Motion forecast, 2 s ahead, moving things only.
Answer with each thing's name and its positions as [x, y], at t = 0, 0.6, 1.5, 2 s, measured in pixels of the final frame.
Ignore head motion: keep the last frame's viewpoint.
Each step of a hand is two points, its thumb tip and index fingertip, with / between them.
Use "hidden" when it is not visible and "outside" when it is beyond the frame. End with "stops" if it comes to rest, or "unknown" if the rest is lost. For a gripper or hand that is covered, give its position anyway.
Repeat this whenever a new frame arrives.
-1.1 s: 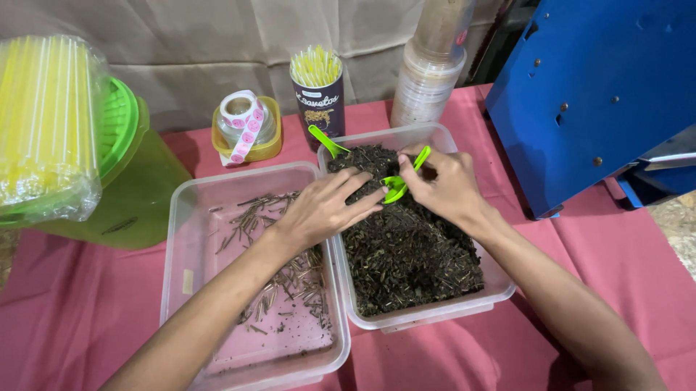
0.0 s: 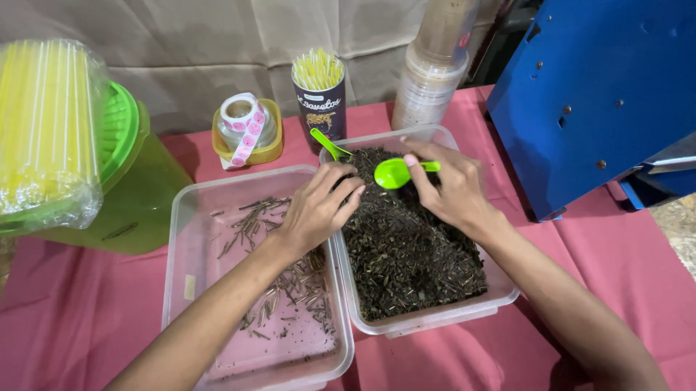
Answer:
green plastic scoop: [402, 171] [416, 180] [398, 197] [411, 184]
right hand: [406, 156]/[399, 147] [414, 147]/[412, 134] [404, 179]/[389, 168] [413, 176]/[406, 162]

